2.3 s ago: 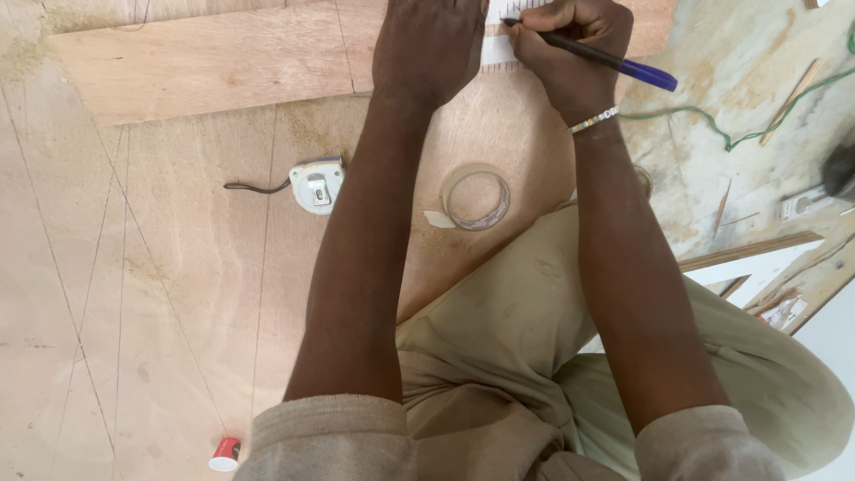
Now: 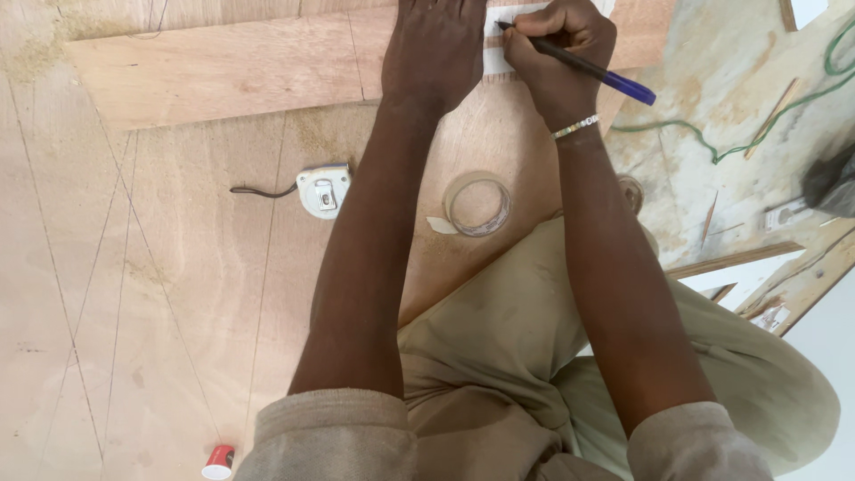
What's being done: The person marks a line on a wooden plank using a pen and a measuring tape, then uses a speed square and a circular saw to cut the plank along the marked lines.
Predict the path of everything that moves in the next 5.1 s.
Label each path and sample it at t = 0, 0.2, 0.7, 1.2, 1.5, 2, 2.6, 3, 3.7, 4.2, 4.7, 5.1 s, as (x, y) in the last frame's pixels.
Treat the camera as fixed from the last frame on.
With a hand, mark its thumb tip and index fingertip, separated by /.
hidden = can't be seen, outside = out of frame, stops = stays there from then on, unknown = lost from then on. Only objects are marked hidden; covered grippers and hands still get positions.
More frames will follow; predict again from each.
black pen with blue cap: (577, 63) (573, 60) (585, 57) (570, 64) (568, 58) (568, 57) (567, 52) (565, 53) (557, 51) (559, 54) (722, 84) (648, 101)
plywood plank with white tape strips: hidden hidden (363, 47) (375, 59) (372, 53) (371, 52) (370, 49) (369, 49) (366, 47) (367, 46) (375, 69) (382, 58)
right hand: (511, 29)/(526, 34) (512, 24)/(525, 29) (511, 33)/(525, 37) (506, 36)/(520, 38) (505, 27)/(520, 34) (507, 27)/(522, 34) (502, 24)/(515, 29) (503, 23)/(516, 29) (494, 22)/(508, 29) (493, 22)/(509, 28) (642, 59)/(662, 66) (570, 79)/(593, 75)

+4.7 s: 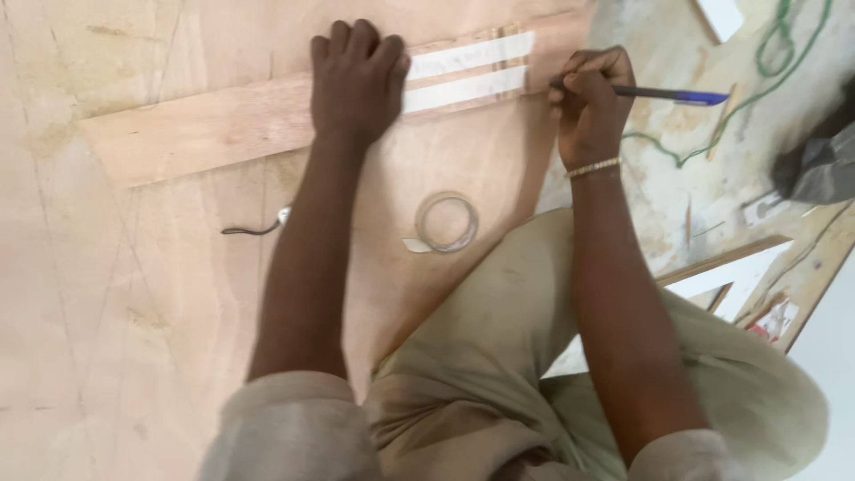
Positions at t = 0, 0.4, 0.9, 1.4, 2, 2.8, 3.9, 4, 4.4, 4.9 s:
black pen with blue cap: (640, 91) (581, 111) (517, 85) (515, 83) (562, 98) (550, 104) (544, 106) (543, 106) (550, 105) (542, 105)
plywood plank with white tape strips: (345, 104) (348, 93) (338, 90) (329, 89) (338, 88) stops
left hand: (402, 60)/(394, 55) (445, 116)/(432, 37) (443, 113)/(423, 30) (444, 109)/(421, 26) (442, 107)/(421, 24) (444, 108)/(426, 13) (448, 109)/(426, 13) stops
right hand: (570, 77)/(588, 81) (512, 99)/(530, 93) (458, 67)/(470, 69) (457, 60)/(466, 60) (496, 94)/(509, 90) (489, 87)/(503, 89) (484, 86)/(498, 91) (484, 86)/(498, 90) (487, 89)/(501, 93) (479, 85)/(492, 87)

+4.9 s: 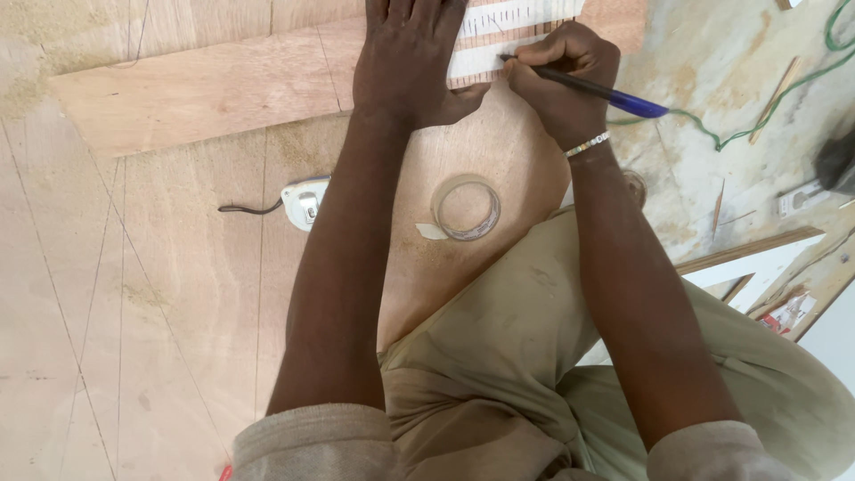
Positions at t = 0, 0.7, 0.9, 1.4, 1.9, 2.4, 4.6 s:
black pen with blue cap: (585, 86) (609, 83) (578, 89) (579, 86) (578, 86) (572, 87) (569, 88)
right hand: (513, 62)/(529, 65) (529, 57)/(547, 58) (507, 72)/(527, 71) (510, 59)/(529, 66) (511, 59)/(530, 66) (507, 60)/(525, 65) (497, 68)/(515, 73)

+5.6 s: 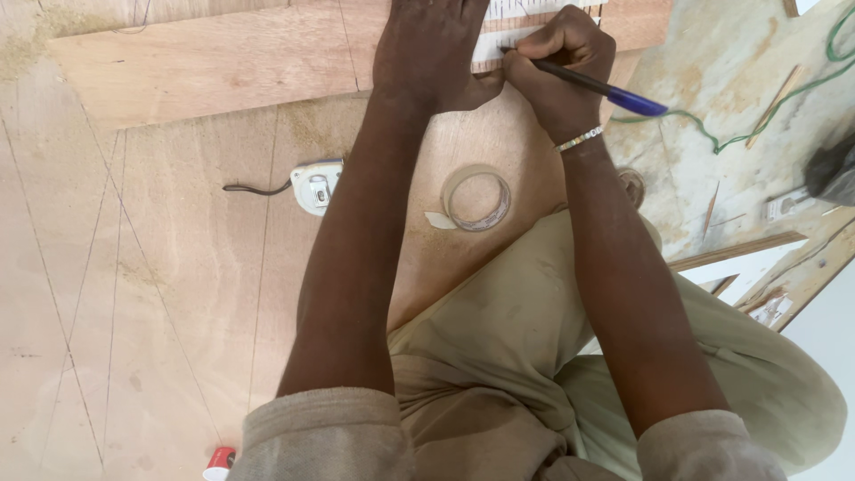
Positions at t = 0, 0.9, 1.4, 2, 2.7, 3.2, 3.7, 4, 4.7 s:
black pen with blue cap: (585, 81) (578, 83) (581, 78) (574, 85) (577, 84) (581, 80) (574, 83) (576, 82) (567, 85)
plywood plank with white tape strips: (362, 45) (368, 46) (368, 45) (373, 48) stops
left hand: (495, 72)/outside (492, 74)/outside (493, 69)/outside (484, 76)/outside (473, 82)/outside (472, 81)/outside (476, 79)/outside stops
right hand: (515, 50)/(535, 58) (511, 54)/(530, 60) (510, 53)/(529, 59) (508, 53)/(527, 65) (512, 55)/(530, 62) (513, 53)/(532, 59) (508, 53)/(526, 57) (507, 54)/(525, 60) (501, 55)/(518, 61)

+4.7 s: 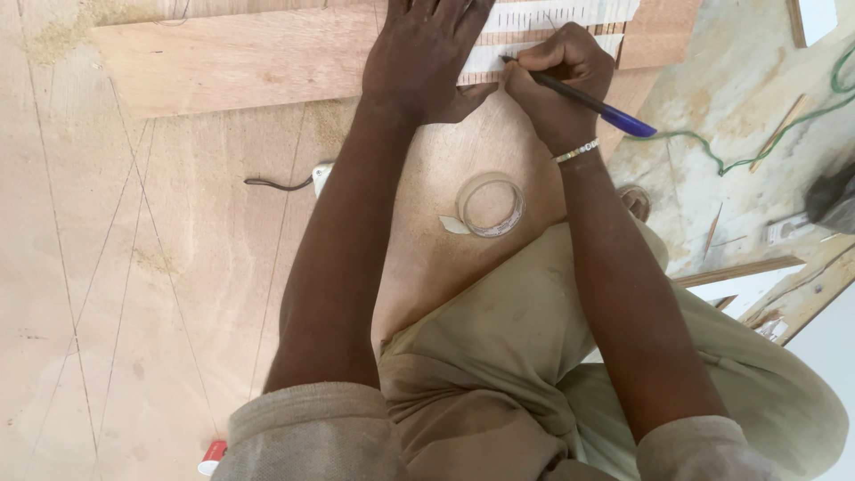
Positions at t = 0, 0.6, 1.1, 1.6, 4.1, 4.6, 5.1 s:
black pen with blue cap: (580, 96) (580, 94) (575, 95) (576, 93) (565, 97) (560, 93) (569, 88)
right hand: (516, 63)/(533, 70) (517, 61)/(535, 68) (513, 64)/(528, 70) (509, 63)/(527, 70) (497, 68)/(513, 73) (498, 61)/(513, 67) (499, 61)/(518, 71)

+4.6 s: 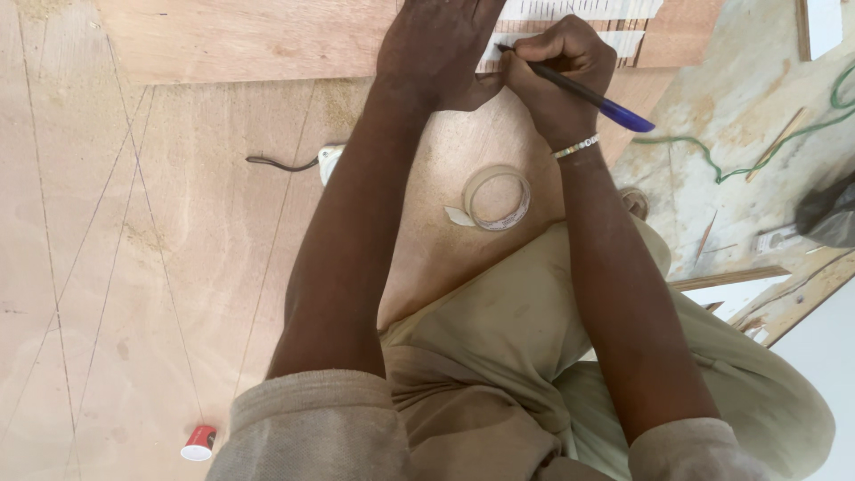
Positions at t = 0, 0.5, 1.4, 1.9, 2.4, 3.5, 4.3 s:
black pen with blue cap: (576, 87) (584, 83) (592, 78) (588, 80) (583, 84) (575, 87) (582, 82)

